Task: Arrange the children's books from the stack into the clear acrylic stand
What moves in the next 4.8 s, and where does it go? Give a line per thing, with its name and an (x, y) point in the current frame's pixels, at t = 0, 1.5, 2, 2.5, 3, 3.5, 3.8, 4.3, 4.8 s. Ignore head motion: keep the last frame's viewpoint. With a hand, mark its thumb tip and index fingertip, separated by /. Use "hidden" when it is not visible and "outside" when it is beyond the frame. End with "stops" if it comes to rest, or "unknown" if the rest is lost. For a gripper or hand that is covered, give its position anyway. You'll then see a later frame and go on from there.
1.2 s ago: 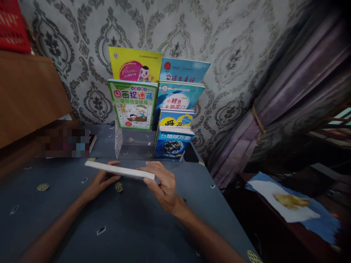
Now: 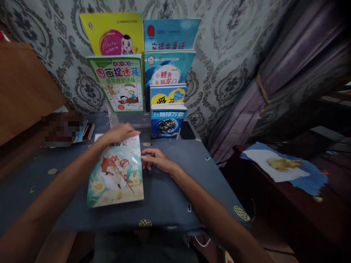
white Journey to the West (西游记) book: (116, 169) (125, 178) (125, 178) (126, 178) (124, 180) (124, 181) (124, 181) (123, 181) (124, 177)
left hand: (141, 131)/(127, 138) (141, 160)/(145, 156) (136, 209)/(149, 208) (134, 184)/(140, 176) (121, 162)/(121, 156) (121, 162)/(120, 155) (121, 162)/(120, 155) (110, 158)/(106, 152) (111, 158)/(114, 156)
right hand: (140, 159)/(139, 159) (140, 147)/(142, 147) (143, 149)/(143, 148) (144, 153)/(140, 149) (133, 164)/(133, 155) (135, 167)/(138, 155) (132, 193)/(139, 170) (133, 203)/(139, 176) (143, 181)/(144, 162)

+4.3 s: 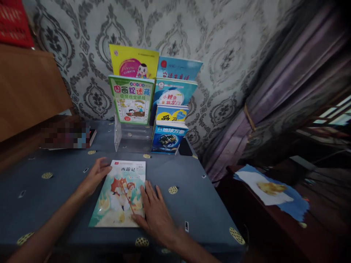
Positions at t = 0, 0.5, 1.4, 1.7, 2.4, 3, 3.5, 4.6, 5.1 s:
white Journey to the West (西游记) book: (122, 192) (123, 188) (121, 168) (122, 170) (122, 161) (125, 132) (129, 108) (133, 96) (133, 94)
left hand: (111, 166)/(108, 160) (112, 167)/(115, 164) (93, 153)/(103, 158) (95, 172)/(104, 170) (104, 157)/(104, 163) (111, 126)/(108, 131) (115, 104)/(112, 109) (114, 95)/(113, 99) (114, 94)/(116, 99)
right hand: (130, 217)/(138, 187) (142, 193)/(144, 173) (142, 172)/(136, 168) (142, 174)/(135, 171) (139, 159)/(135, 158) (141, 127)/(141, 133) (144, 104)/(146, 111) (147, 97)/(146, 100) (149, 91)/(149, 75)

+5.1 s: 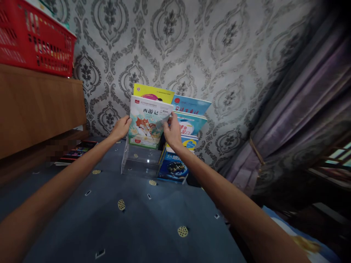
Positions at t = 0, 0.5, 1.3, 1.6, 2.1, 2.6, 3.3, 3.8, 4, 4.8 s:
left hand: (131, 119)/(132, 123) (131, 119)/(132, 122) (132, 117)/(134, 122) (131, 119)/(133, 124) (131, 116)/(132, 120) (132, 115)/(132, 109) (121, 137)/(122, 132) (92, 163)/(83, 154) (85, 168)/(83, 156) (85, 162)/(80, 163)
right hand: (164, 121)/(166, 108) (168, 116)/(171, 102) (169, 113)/(168, 104) (166, 116)/(166, 102) (164, 121)/(162, 112) (165, 123)/(161, 115) (155, 151)/(146, 146) (139, 206)/(131, 208) stops

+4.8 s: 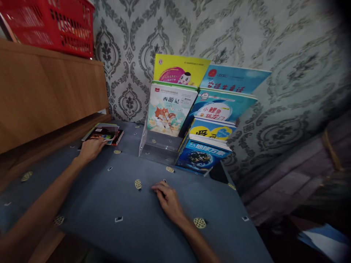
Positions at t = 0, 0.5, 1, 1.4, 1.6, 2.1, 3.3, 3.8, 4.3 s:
red and black folk culture (民俗文化) book: (103, 134) (110, 155) (113, 160) (116, 167) (116, 166) (144, 189) (204, 207) (200, 211) (193, 231)
left hand: (107, 142)/(103, 143) (130, 164)/(125, 162) (110, 148)/(105, 144) (114, 156)/(109, 152) (114, 156)/(108, 152) (138, 178)/(131, 171) (179, 198)/(189, 192) (175, 190)/(180, 190) (173, 194)/(174, 190)
right hand: (157, 190)/(148, 191) (157, 191)/(148, 191) (157, 191)/(148, 191) (159, 190)/(151, 190) (171, 187)/(164, 185) (198, 185)/(191, 181) (184, 197)/(180, 185) (187, 196)/(182, 193) (200, 205)/(196, 194)

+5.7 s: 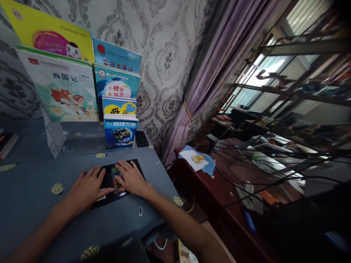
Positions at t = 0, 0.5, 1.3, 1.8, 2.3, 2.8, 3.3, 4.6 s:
red and black folk culture (民俗文化) book: (115, 183) (116, 183) (116, 180) (117, 179) (112, 185) (110, 189) (111, 190) (105, 189)
left hand: (110, 185)/(104, 171) (110, 184)/(106, 171) (111, 185)/(104, 170) (111, 189)/(107, 171) (86, 186)/(93, 180) (86, 186)/(91, 178) (86, 185)/(91, 178) (120, 191)/(125, 180)
right hand: (114, 176)/(114, 165) (114, 176)/(114, 165) (127, 180)/(127, 168) (132, 193)/(129, 181) (107, 233)/(103, 214) (92, 186)/(84, 174) (84, 185)/(82, 173) (117, 166)/(111, 160)

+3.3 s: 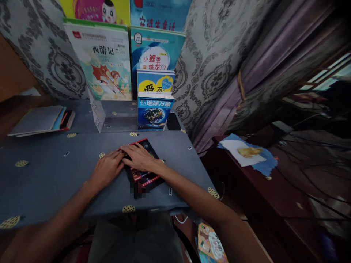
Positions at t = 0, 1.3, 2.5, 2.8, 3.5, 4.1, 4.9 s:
red and black folk culture (民俗文化) book: (144, 167) (139, 165) (138, 165) (138, 167) (136, 167) (140, 161) (135, 161)
left hand: (123, 159)/(127, 154) (152, 170)/(156, 161) (134, 203)/(152, 193) (118, 207)/(133, 196) (121, 168)/(122, 155) (126, 147)/(128, 141) (114, 169)/(128, 165)
right hand: (122, 159)/(119, 148) (149, 147)/(143, 141) (147, 149)/(143, 143) (141, 157)/(137, 151) (142, 162)/(144, 151) (152, 146)/(152, 136) (154, 164)/(143, 163)

